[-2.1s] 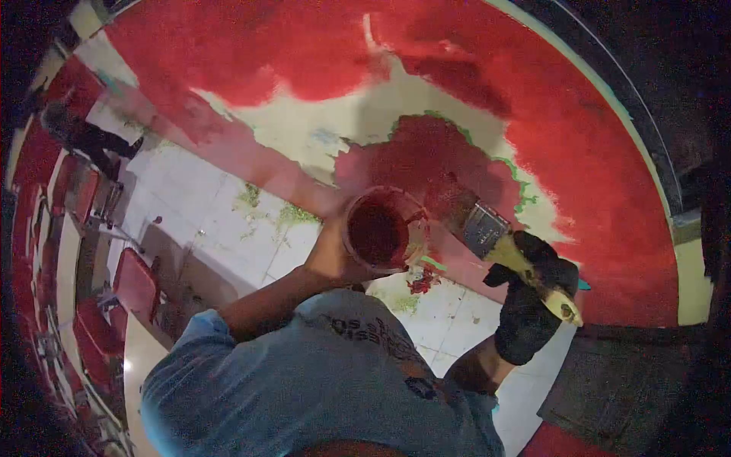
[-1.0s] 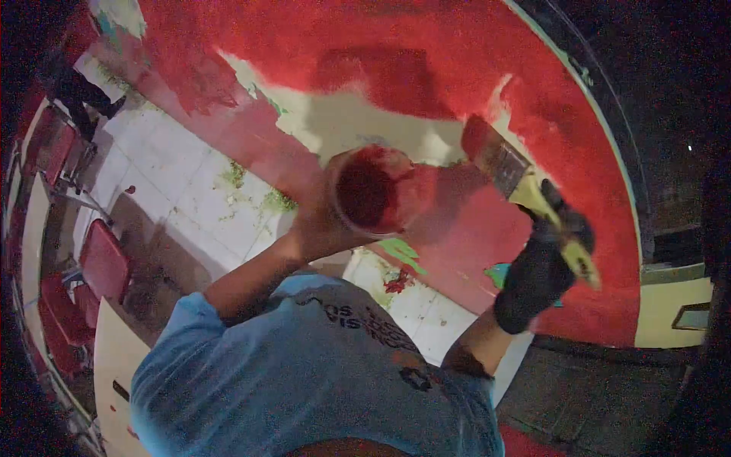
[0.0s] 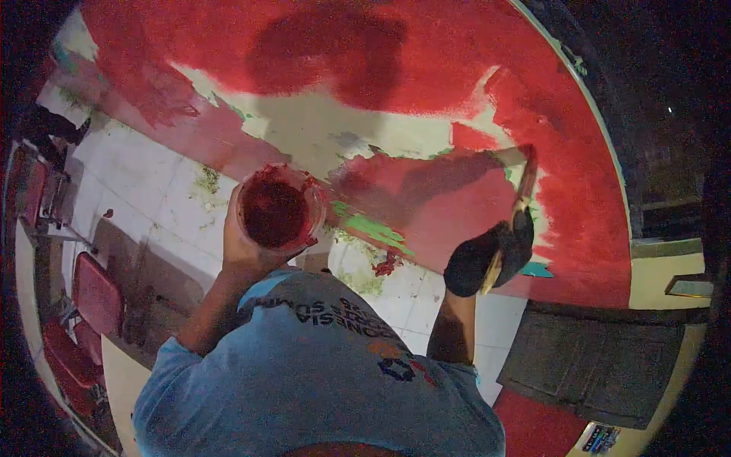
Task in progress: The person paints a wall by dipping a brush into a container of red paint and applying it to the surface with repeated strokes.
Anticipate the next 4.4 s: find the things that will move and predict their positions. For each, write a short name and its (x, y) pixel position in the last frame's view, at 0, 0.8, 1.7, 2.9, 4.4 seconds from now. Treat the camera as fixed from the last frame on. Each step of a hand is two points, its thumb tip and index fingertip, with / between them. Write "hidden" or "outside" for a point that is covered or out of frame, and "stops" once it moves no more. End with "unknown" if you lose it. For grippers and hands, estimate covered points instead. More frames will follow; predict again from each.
clear plastic cup of red paint: (278, 210) (309, 220) (324, 239) (307, 251) (230, 224)
paintbrush with yellow handle: (517, 211) (502, 220) (516, 229) (452, 220) (322, 178)
left hand: (316, 244)/(268, 173) (344, 256)/(302, 181) (356, 277)/(316, 199) (341, 286)/(297, 209) (255, 273)/(219, 190)
right hand: (498, 221)/(506, 213) (485, 210)/(492, 199) (506, 238)/(511, 226) (451, 235)/(455, 225) (322, 195)/(315, 182)

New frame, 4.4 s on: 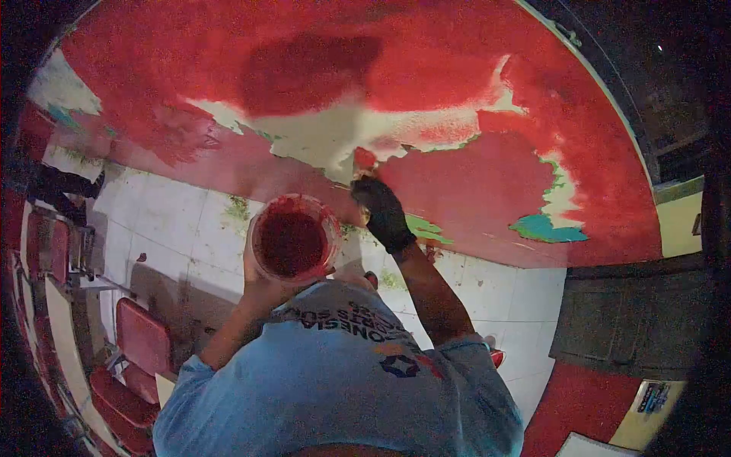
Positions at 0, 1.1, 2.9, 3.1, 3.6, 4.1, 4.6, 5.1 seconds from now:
clear plastic cup of red paint: (295, 239) (246, 227) (313, 237) (321, 235) (355, 236) (345, 242) (356, 226) (382, 202)
paintbrush with yellow handle: (364, 183) (331, 145) (395, 184) (409, 190) (391, 196) (394, 198) (463, 193) (508, 185)
left hand: (328, 280)/(278, 208) (277, 259)/(234, 199) (340, 269)/(294, 207) (350, 268)/(299, 201) (374, 259)/(342, 203) (365, 276)/(334, 218) (384, 260)/(342, 193) (409, 239)/(371, 163)
right hand: (367, 199)/(358, 188) (322, 172)/(320, 158) (400, 207)/(396, 193) (411, 206)/(405, 194) (398, 214)/(394, 202) (394, 220)/(390, 212) (468, 202)/(470, 195) (539, 181)/(560, 149)

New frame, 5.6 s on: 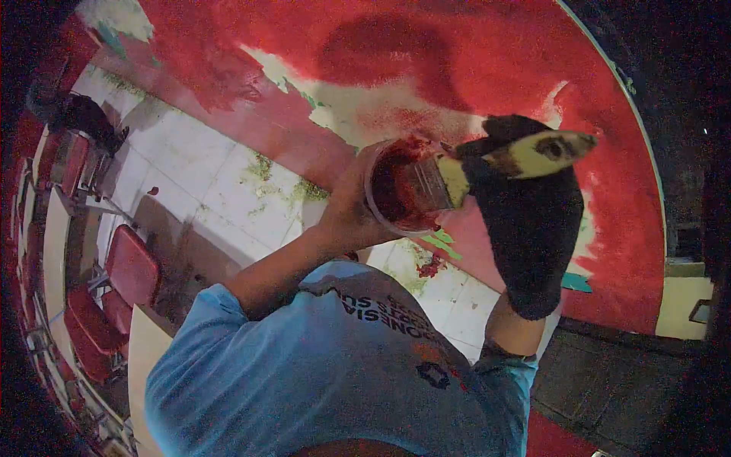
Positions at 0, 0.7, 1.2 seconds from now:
paintbrush with yellow handle: (480, 171) (450, 167) (495, 164)
right hand: (473, 165)/(492, 136) (443, 167)/(458, 134) (513, 150)/(517, 134)

